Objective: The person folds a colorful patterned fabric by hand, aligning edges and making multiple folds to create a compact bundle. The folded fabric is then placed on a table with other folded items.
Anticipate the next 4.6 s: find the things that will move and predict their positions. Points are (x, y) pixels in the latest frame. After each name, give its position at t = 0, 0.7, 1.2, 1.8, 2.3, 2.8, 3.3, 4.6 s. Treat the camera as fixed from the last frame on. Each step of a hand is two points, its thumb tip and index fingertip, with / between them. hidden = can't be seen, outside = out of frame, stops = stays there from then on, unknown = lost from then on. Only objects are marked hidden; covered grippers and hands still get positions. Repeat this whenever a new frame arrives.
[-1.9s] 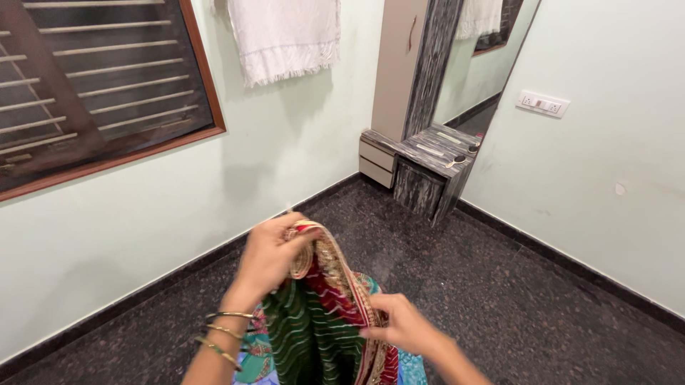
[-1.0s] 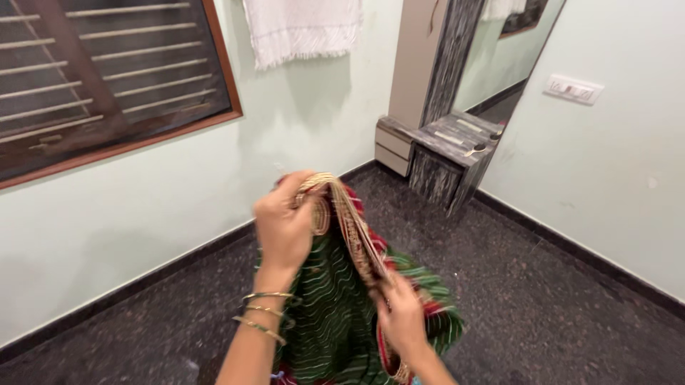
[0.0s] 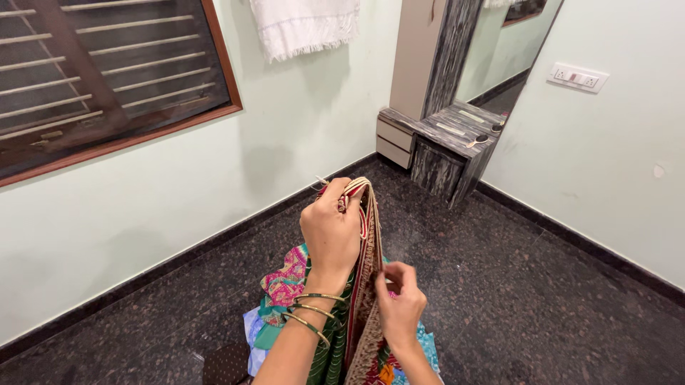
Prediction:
green and red striped saree with gold border: (355, 294) (375, 288) (376, 287) (371, 301) (365, 291) (354, 296) (360, 295) (331, 320)
left hand: (358, 186)/(354, 181) (374, 190)/(369, 185) (367, 181)/(361, 180) (387, 199)/(381, 197) (356, 186)/(350, 185) (353, 188)/(346, 187) (358, 189)/(351, 191) (287, 243)/(281, 216)
right hand: (383, 273)/(389, 264) (400, 265)/(407, 257) (406, 269)/(406, 270) (371, 268)/(378, 253) (383, 264)/(388, 259) (384, 274)/(381, 268) (384, 277)/(386, 267) (367, 274)/(363, 277)

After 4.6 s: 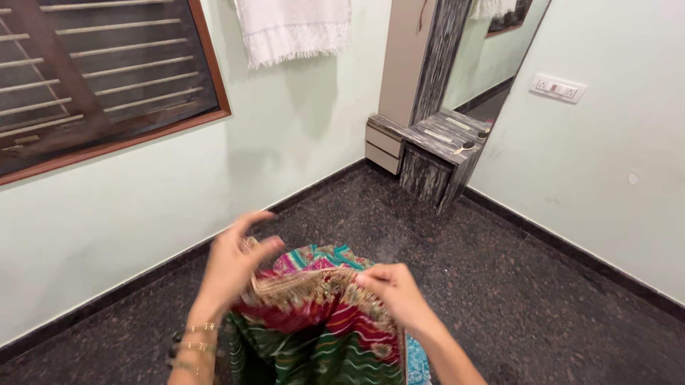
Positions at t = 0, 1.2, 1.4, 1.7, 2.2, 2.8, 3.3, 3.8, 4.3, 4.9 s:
green and red striped saree with gold border: (321, 329) (326, 318) (323, 318) stops
left hand: (278, 252)/(271, 225) (292, 235)/(275, 229) (302, 239)/(285, 235) (306, 239)/(289, 237) (309, 239)/(295, 234) (301, 239)/(287, 232) (302, 241)/(288, 237) (295, 244)/(280, 239) (302, 246)/(290, 242) (294, 243)/(281, 237)
right hand: (357, 282)/(353, 286) (348, 313)/(353, 294) (341, 310)/(348, 290) (331, 307)/(340, 284) (330, 292)/(333, 279) (356, 293)/(354, 287) (338, 297)/(343, 288) (355, 295)/(360, 291) (325, 307)/(338, 291) (346, 303)/(352, 302)

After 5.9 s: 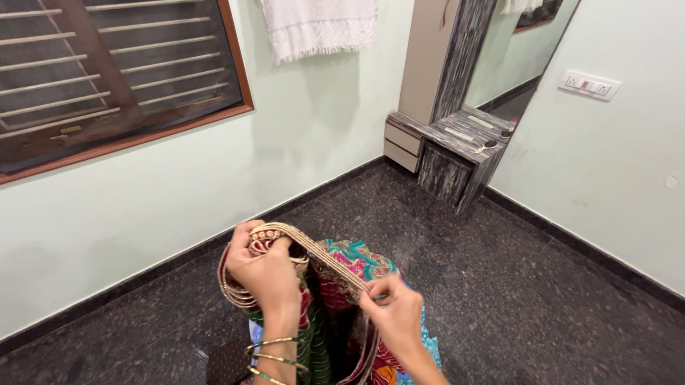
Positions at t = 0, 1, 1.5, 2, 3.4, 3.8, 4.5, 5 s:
green and red striped saree with gold border: (324, 310) (358, 316) (360, 310) (333, 303) (337, 302) (339, 302) (336, 305) (332, 307)
left hand: (285, 233)/(272, 227) (355, 266)/(346, 250) (335, 239)/(321, 226) (327, 232)/(309, 225) (325, 228)/(313, 224) (326, 230)/(317, 225) (314, 233)/(305, 229) (309, 238)/(301, 230)
right hand: (363, 292)/(369, 284) (387, 324)/(384, 314) (408, 297)/(415, 283) (365, 320)/(372, 300) (368, 286)/(373, 285) (367, 298)/(362, 288) (363, 285)/(372, 287) (350, 294)/(355, 288)

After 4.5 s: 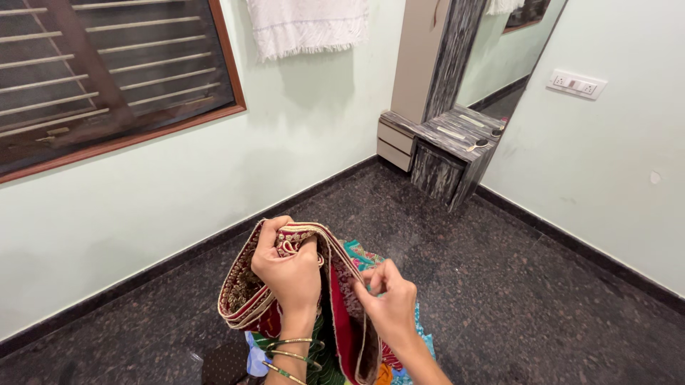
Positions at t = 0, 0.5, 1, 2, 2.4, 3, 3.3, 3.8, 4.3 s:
green and red striped saree with gold border: (330, 302) (326, 303) (324, 320) (327, 312) (319, 313) (334, 308) (385, 281) (366, 336) (406, 306)
left hand: (307, 230)/(298, 226) (303, 235)/(294, 227) (311, 257)/(294, 225) (300, 249)/(288, 243) (279, 259)/(268, 252) (278, 262)/(273, 254) (333, 203)/(317, 202) (305, 254)/(313, 262) (406, 335)/(398, 335)
right hand: (357, 281)/(366, 284) (345, 291)/(349, 285) (354, 278)/(345, 273) (401, 305)/(412, 291) (412, 309)/(419, 297) (454, 283)/(462, 274) (501, 230)/(519, 225) (441, 331)/(445, 314) (502, 216)/(498, 202)

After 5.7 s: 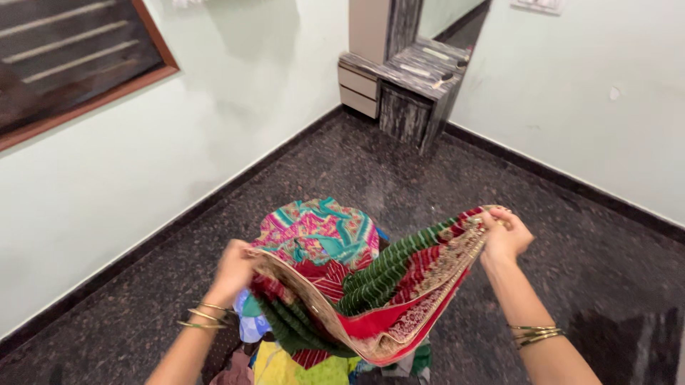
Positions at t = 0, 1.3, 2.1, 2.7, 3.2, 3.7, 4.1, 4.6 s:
green and red striped saree with gold border: (375, 299) (357, 276) (336, 307) (301, 280) (313, 268) (326, 288) (306, 303) (300, 336)
left hand: (264, 258)/(255, 252) (309, 260)/(320, 260) (330, 255)/(327, 241) (220, 225)/(215, 208) (210, 235)/(205, 223) (269, 219)/(266, 207) (241, 250)/(235, 233) (244, 317)/(243, 299)
right hand: (484, 212)/(490, 208) (382, 196)/(379, 188) (346, 250)/(355, 235) (386, 285)/(382, 270) (428, 254)/(431, 240) (427, 294)/(427, 286) (403, 325)/(389, 304) (384, 351)/(384, 340)

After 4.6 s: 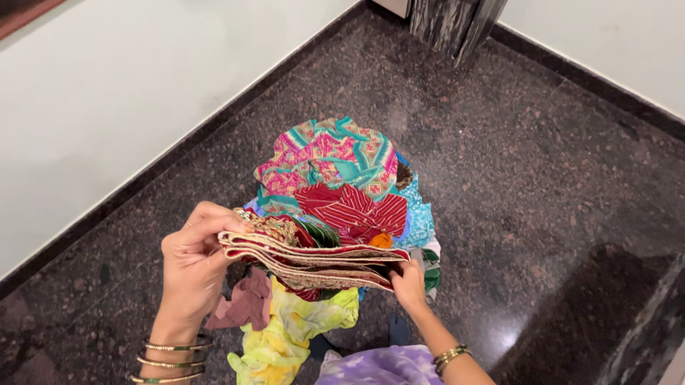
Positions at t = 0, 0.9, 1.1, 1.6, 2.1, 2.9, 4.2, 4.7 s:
green and red striped saree with gold border: (310, 259) (276, 266) (277, 254) (311, 238) (308, 228) (301, 234) (289, 228) (300, 228)
left hand: (247, 245)/(244, 227) (173, 252)/(160, 238) (172, 238)/(155, 225) (243, 197)/(229, 183) (246, 183)/(231, 168) (240, 189)/(222, 171) (226, 179)/(211, 164) (234, 186)/(218, 172)
right hand: (394, 272)/(395, 262) (376, 254)/(382, 252) (393, 253)/(398, 252) (406, 255)/(407, 249) (392, 256)/(394, 239) (390, 259)/(390, 247) (361, 273)/(364, 264) (391, 254)/(387, 242)

